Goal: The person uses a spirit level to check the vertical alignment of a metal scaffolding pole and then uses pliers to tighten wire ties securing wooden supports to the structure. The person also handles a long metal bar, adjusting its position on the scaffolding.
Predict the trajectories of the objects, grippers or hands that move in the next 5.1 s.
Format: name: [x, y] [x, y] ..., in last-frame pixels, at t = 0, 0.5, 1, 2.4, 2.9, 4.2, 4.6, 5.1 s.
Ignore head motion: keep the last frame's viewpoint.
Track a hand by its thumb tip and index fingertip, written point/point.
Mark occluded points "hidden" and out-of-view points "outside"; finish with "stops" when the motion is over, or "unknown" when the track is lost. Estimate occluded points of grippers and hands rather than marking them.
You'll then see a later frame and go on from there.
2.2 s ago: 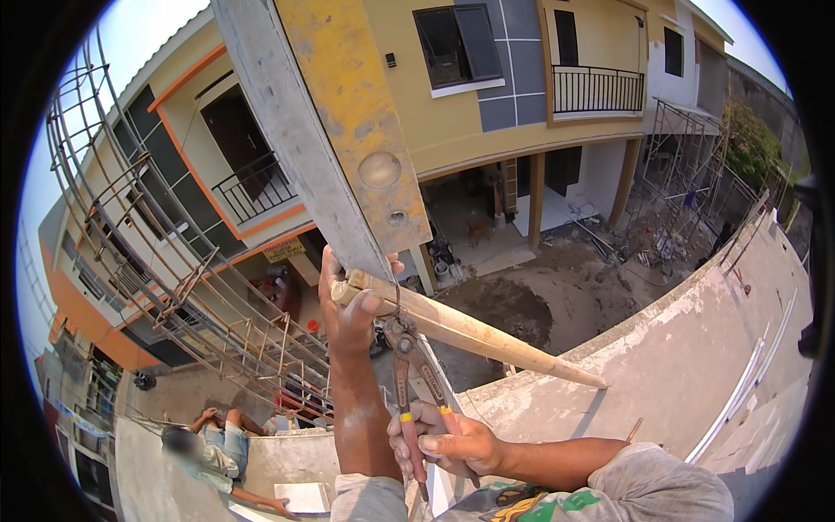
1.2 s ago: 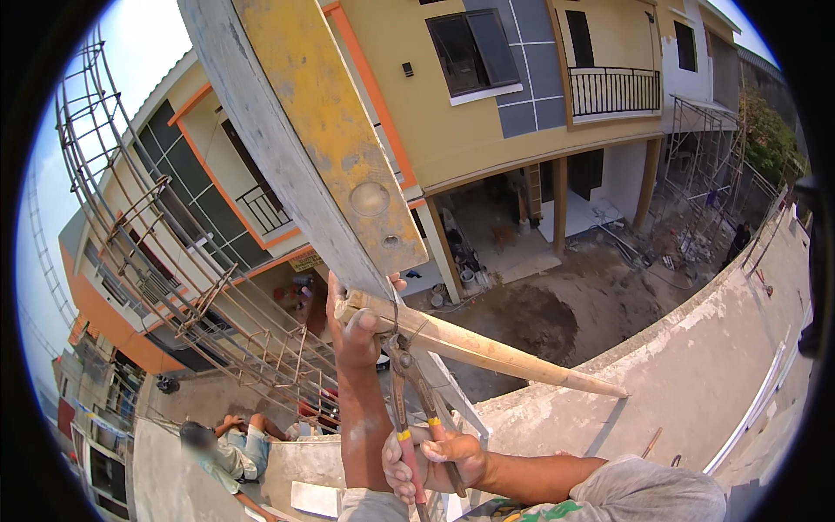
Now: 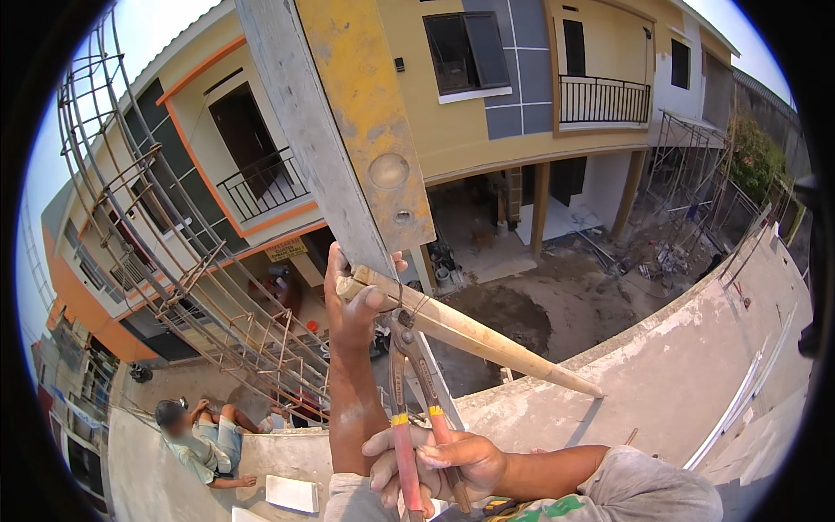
steel pliers with red and yellow handles: [415, 394] [450, 430] [563, 327] [447, 373] [450, 372] [410, 392] [403, 392] [402, 390]
light wooden brace: [467, 335] [458, 332] [453, 338] [460, 355] [457, 342] [467, 346] [467, 341] [467, 338]
left hand: [379, 294]/[368, 240] [384, 290]/[371, 246] [389, 286]/[375, 243] [403, 276]/[373, 251] [403, 279]/[373, 249] [389, 285]/[371, 249] [384, 286]/[370, 249] [381, 288]/[369, 247]
right hand: [430, 447]/[368, 449] [460, 465]/[449, 457] [601, 370]/[590, 289] [457, 424]/[493, 415] [458, 427]/[477, 412] [393, 460]/[385, 424] [391, 457]/[374, 444] [396, 453]/[371, 443]

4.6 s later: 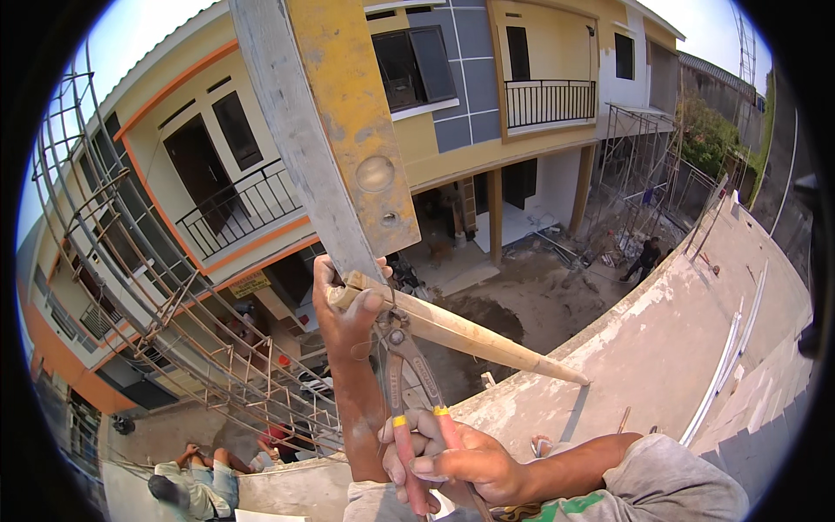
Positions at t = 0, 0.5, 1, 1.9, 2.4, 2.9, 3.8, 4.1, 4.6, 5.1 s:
steel pliers with red and yellow handles: [415, 394] [413, 392] [415, 398] [488, 426] [489, 421] [496, 410] [502, 325] [501, 324] [505, 324] [527, 332]
left hand: [379, 291]/[353, 260] [376, 293]/[353, 258] [377, 297]/[352, 258] [356, 319]/[338, 270] [387, 350]/[340, 291] [390, 350]/[351, 266] [384, 313]/[342, 273] [378, 310]/[333, 282] [414, 311]/[341, 285] [401, 325]/[343, 294]
right hand: [418, 461]/[394, 453] [422, 456]/[390, 452] [414, 458]/[387, 464] [500, 455]/[496, 440] [497, 447]/[500, 438] [505, 438]/[508, 429] [494, 344]/[502, 338] [495, 345]/[502, 340] [498, 345]/[499, 339] [521, 346]/[516, 343]

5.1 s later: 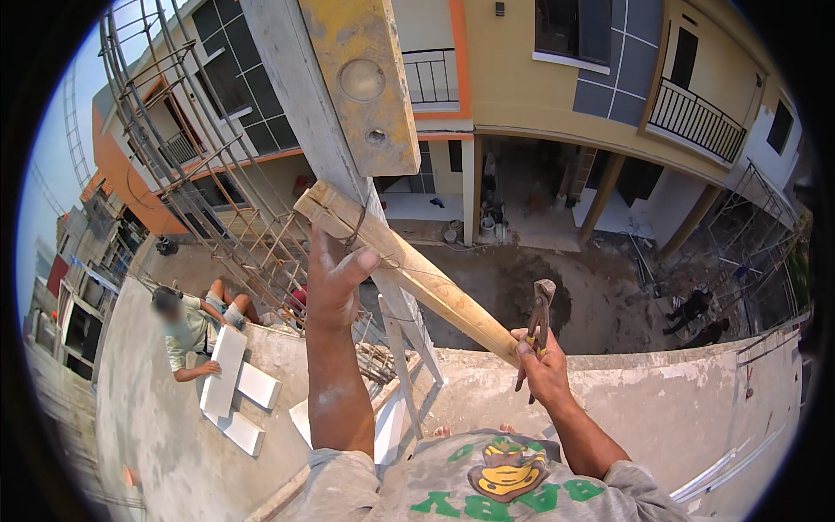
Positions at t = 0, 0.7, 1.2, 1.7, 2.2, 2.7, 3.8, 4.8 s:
steel pliers with red and yellow handles: [536, 333] [558, 355] [558, 351] [548, 367] [550, 416] [555, 407] [517, 424] [421, 477]
light wooden brace: [450, 299] [458, 305] [459, 300] [465, 306] [499, 335] stops
left hand: [369, 258]/[347, 199] [373, 263]/[370, 232] [372, 262]/[374, 234] [373, 261]/[347, 213] [333, 233]/[311, 200] [342, 275]/[322, 244] outside outside
right hand: [521, 343]/[520, 336] [543, 361]/[541, 361] [543, 354]/[543, 354] [529, 372]/[529, 371] [532, 421]/[536, 424] [545, 420]/[551, 421] [528, 430]/[529, 422] [434, 475]/[433, 467]

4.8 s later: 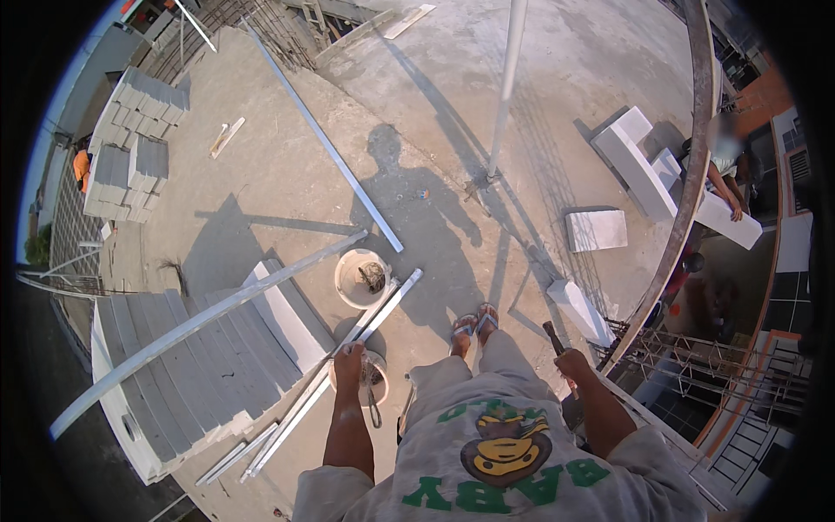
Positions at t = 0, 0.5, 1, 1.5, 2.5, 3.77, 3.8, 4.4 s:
steel pliers with red and yellow handles: [558, 347] [539, 275] [500, 265] [454, 279] [501, 377] [516, 417] [517, 415] [475, 395]
long square metal bar: [196, 322] [196, 322] [196, 322] [145, 360] [148, 275] [606, 105] [609, 102] [626, 85]
left hand: [361, 342]/[363, 344] [417, 377]/[415, 378] [255, 364]/[261, 370] [148, 364]/[158, 365] [77, 301]/[64, 244] [650, 76]/[611, 22] [656, 74]/[618, 22] [644, 13]/[651, 30]
right hand: [555, 362]/[560, 364] [540, 291]/[545, 293] [503, 280]/[507, 279] [458, 293]/[463, 294] [491, 385]/[493, 389] [508, 417]/[506, 420] [506, 416]/[505, 418] [458, 396]/[458, 399]

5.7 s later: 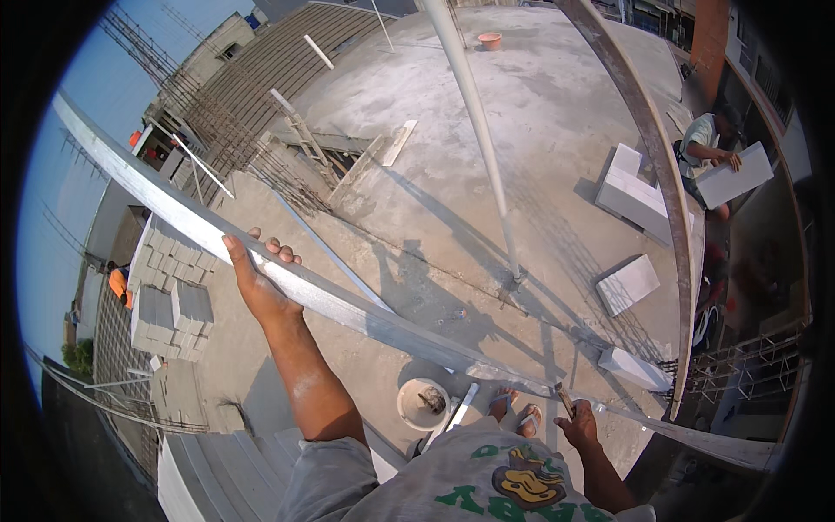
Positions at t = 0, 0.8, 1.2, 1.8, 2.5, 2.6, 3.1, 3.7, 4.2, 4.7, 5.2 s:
steel pliers with red and yellow handles: [569, 406] [520, 394] [526, 398] [455, 357] [531, 204] [603, 206] [703, 424] [663, 437] [652, 441] [653, 437] [654, 426]
long square metal bar: [294, 282] [315, 296] [360, 310] [394, 320] [454, 339] [459, 327] [458, 342] [453, 343] [451, 338] [439, 345] [438, 338]
left hand: [223, 241]/[255, 235] [317, 293]/[330, 295] [361, 309]/[377, 312] [409, 320]/[418, 325] [397, 299]/[416, 303] [405, 293]/[421, 296] [422, 309]/[432, 311] [419, 309]/[426, 312] [414, 304]/[425, 307] [406, 309]/[419, 311] [401, 303]/[417, 306]
right hand: [556, 424]/[573, 411] [520, 410]/[535, 393] [520, 414]/[537, 398] [462, 372]/[470, 352] [530, 257]/[575, 249] [616, 289]/[654, 265] [679, 437]/[672, 428] [652, 466]/[649, 463] [649, 462]/[642, 455] [651, 452]/[641, 454] [651, 442]/[641, 445]

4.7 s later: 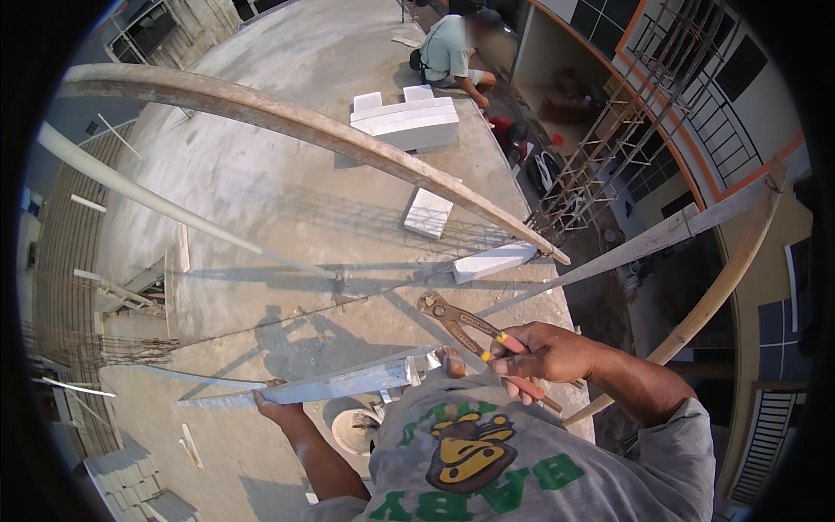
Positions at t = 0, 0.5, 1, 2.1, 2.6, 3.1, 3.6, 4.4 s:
steel pliers with red and yellow handles: [485, 343] [471, 336] [456, 321] [499, 269] [493, 275] [378, 360] [403, 324] [421, 300]
long square metal bar: [298, 391] [291, 388] [291, 370] [272, 365] [266, 368] [261, 367] [255, 361] [257, 358]
left hand: [249, 388]/[262, 381] [243, 387]/[256, 378] [243, 378]/[257, 367] [223, 375]/[234, 365] [219, 379]/[230, 366] [216, 379]/[226, 366] [213, 376]/[223, 360] [214, 373]/[225, 355]
right hand: [491, 360]/[493, 362] [478, 355]/[478, 360] [454, 345]/[457, 350] [486, 297]/[473, 304] [448, 321]/[438, 331] [386, 379]/[388, 385] [375, 370]/[379, 371] [380, 345]/[382, 354]

